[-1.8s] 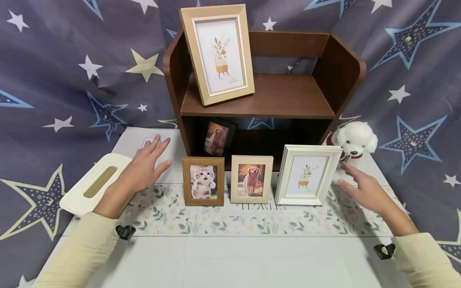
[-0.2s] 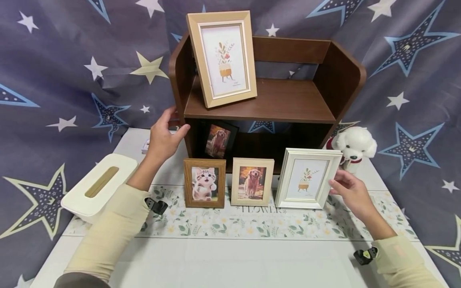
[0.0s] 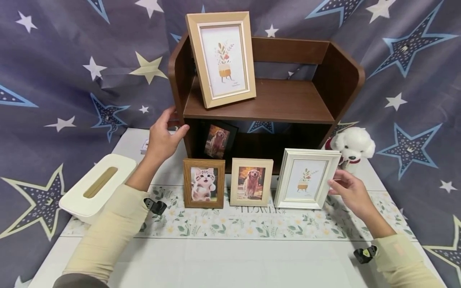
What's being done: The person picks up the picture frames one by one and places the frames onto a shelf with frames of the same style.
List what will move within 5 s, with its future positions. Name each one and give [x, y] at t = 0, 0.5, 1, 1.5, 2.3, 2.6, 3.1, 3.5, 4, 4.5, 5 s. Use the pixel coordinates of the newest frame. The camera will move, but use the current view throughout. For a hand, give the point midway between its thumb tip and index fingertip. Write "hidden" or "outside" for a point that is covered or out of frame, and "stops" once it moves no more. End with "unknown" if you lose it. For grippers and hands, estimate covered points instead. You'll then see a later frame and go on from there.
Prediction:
white frame with plant print: [305, 179] [305, 179] [304, 178] [309, 175] [317, 167] [319, 162] [322, 154] [323, 148] [323, 139] [324, 124] [328, 113]
right hand: [322, 177] [322, 175] [321, 175] [325, 172] [334, 166] [337, 162] [341, 156] [343, 151] [344, 142] [347, 127] [353, 116]

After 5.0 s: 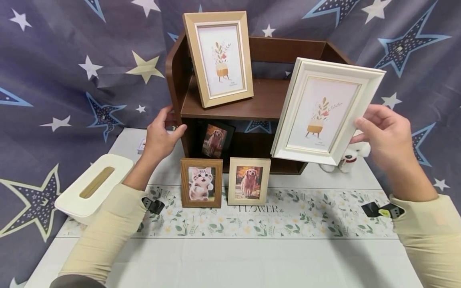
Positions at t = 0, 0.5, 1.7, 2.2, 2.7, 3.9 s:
white frame with plant print: [324, 112] [337, 100] [328, 78] [323, 70] [312, 65] [304, 62]
right hand: [349, 115] [363, 104] [352, 86] [345, 78] [332, 75] [320, 67]

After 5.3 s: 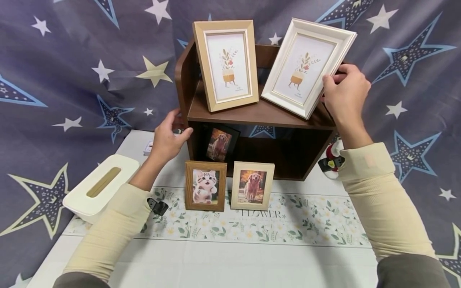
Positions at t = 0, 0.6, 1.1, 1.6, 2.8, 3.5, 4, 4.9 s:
right hand: [326, 71] [324, 87] [317, 106] [307, 124] [282, 159] [270, 170] [269, 175] [266, 176]

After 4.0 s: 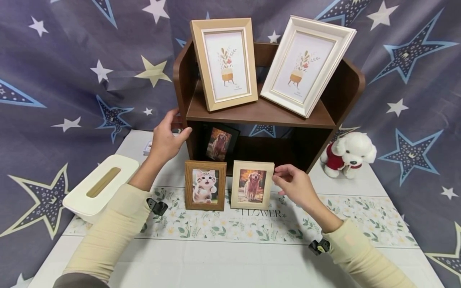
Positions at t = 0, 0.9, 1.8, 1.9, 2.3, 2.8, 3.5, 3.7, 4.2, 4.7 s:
small beige frame with dog photo: [252, 186] [252, 186] [252, 185] [252, 185] [253, 181] [254, 177] [254, 171] [254, 170] [254, 167] [253, 165]
right hand: [269, 174] [265, 176] [265, 176] [265, 175] [266, 172] [269, 168] [268, 164] [268, 162] stops

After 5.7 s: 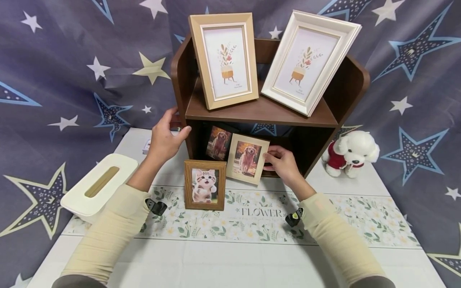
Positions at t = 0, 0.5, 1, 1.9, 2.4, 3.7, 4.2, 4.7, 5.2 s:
small beige frame with dog photo: [247, 159] [245, 161] [244, 161] [252, 155] [258, 151] [254, 148] stops
right hand: [260, 152] [257, 153] [256, 154] [264, 148] [271, 145] [267, 141] [266, 141] [268, 144] [260, 150]

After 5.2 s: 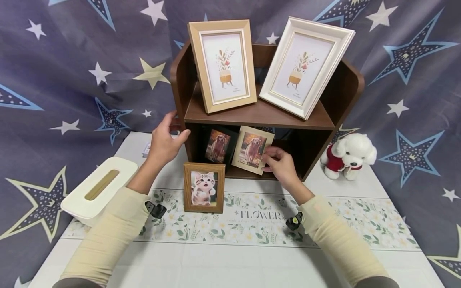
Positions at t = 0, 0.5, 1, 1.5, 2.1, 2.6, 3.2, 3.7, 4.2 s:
right hand: [258, 153] [246, 163] [234, 168] [225, 173] [221, 176] [218, 175] [218, 176] [220, 175] [224, 174]

